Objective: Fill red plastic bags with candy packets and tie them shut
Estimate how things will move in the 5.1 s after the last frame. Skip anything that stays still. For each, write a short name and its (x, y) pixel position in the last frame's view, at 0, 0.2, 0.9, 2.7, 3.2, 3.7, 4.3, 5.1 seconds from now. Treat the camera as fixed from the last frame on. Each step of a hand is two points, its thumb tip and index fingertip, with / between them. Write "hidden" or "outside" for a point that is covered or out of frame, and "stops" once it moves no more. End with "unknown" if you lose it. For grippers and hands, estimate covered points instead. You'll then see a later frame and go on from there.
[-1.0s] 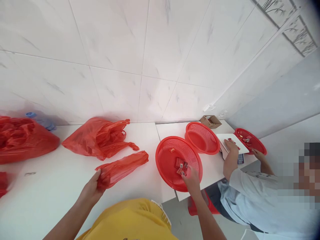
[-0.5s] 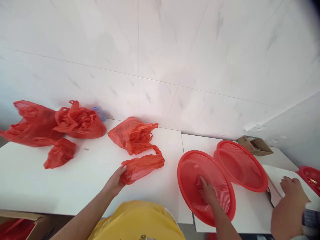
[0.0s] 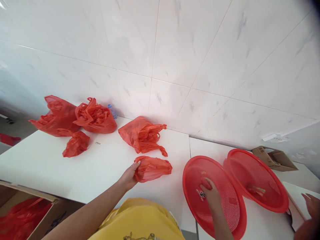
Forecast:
red plastic bag: (152, 169) (155, 171) (154, 173) (147, 169) (144, 170) (147, 166) (152, 170) (144, 191)
bunch of red candy packets: (204, 189) (179, 184) (156, 175) (150, 168) (147, 169) (148, 168) hidden hidden
left hand: (142, 162)/(144, 161) (145, 163)/(148, 163) (144, 164)/(150, 166) (135, 163)/(137, 161) (131, 165)/(133, 163) (131, 162)/(133, 157) (126, 158)/(129, 159) (151, 172)/(153, 171)
right hand: (200, 185)/(202, 179) (176, 181)/(176, 172) (159, 166)/(158, 165) (166, 167)/(166, 163) unknown

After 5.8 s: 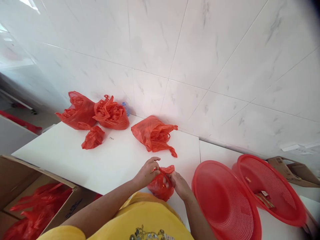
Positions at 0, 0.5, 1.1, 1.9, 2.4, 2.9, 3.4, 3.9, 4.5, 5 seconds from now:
red plastic bag: (162, 185) (161, 185) (160, 183) (157, 185) (157, 185) (130, 164) (104, 143) stops
red plastic bag: hidden hidden hidden hidden hidden hidden hidden (164, 134) (175, 167) (165, 167)
left hand: (158, 172)/(158, 174) (159, 173)/(157, 175) (148, 176)/(146, 177) (154, 197)/(158, 171) (154, 187)/(152, 188) unknown
right hand: (172, 169)/(164, 180) (168, 175)/(163, 172) (176, 172)/(177, 170) (155, 197)/(161, 173) (157, 186)/(156, 184) (164, 178)/(165, 171) (163, 149)/(162, 148) (165, 138)/(163, 136) (190, 164)/(191, 162) (184, 163)/(184, 159)

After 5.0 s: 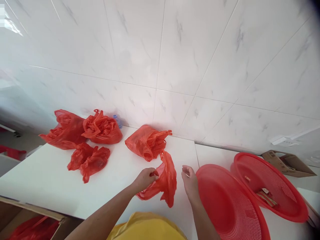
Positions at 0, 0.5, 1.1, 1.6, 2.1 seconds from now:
red plastic bag: (162, 180) (157, 175) (156, 177) (157, 188) (166, 166)
left hand: (157, 177)/(158, 178) (155, 173)/(155, 177) (139, 170)/(139, 172) (153, 192)/(156, 172) (138, 165)/(144, 159)
right hand: (182, 172)/(181, 168) (160, 181)/(161, 185) (171, 177)/(171, 178) (167, 178)/(167, 177) (194, 171)/(195, 161)

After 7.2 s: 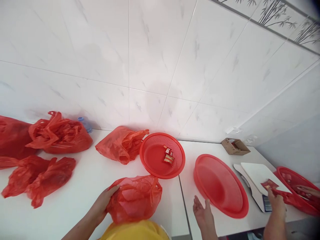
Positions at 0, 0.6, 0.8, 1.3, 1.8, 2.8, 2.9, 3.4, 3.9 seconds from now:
red plastic bag: (135, 198) (129, 198) (128, 197) (129, 178) (131, 184) (134, 185) stops
red plastic basket: (162, 155) (164, 157) (173, 167) (185, 194) stops
red and gold candy packet: (169, 159) (169, 159) (169, 159) (169, 159) (163, 168) (145, 193) (142, 189) (133, 189) (134, 189)
left hand: (123, 186)/(124, 189) (114, 186)/(115, 189) (114, 185)/(115, 187) (112, 173)/(114, 171) (117, 191)/(118, 189) (121, 188)/(123, 187) (121, 188)/(124, 187) (122, 188)/(123, 187) (121, 189)/(122, 189)

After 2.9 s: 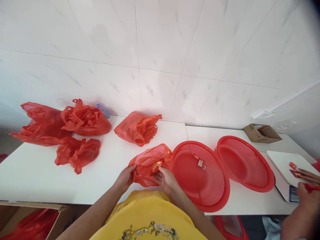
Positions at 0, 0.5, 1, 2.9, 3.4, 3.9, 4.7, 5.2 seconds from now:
red and gold candy packet: (157, 167) (149, 167) (149, 166) hidden (149, 166) stops
red and white candy packet: (201, 163) (201, 163) hidden (153, 175) stops
small orange-red candy: (196, 157) (196, 157) (196, 157) (196, 157) (196, 157) (191, 161) (183, 153) (177, 159)
right hand: (159, 166)/(157, 167) (188, 158)/(187, 157) unknown

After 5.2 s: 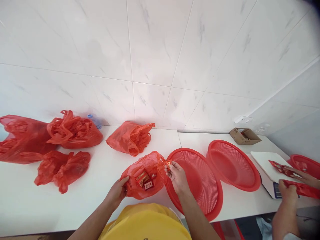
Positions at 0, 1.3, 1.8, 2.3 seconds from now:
small orange-red candy: (169, 163) (155, 175) (150, 178) (151, 178)
right hand: (169, 164)/(168, 164) (154, 177)/(156, 179) (150, 180)/(150, 181) (150, 180)/(150, 180)

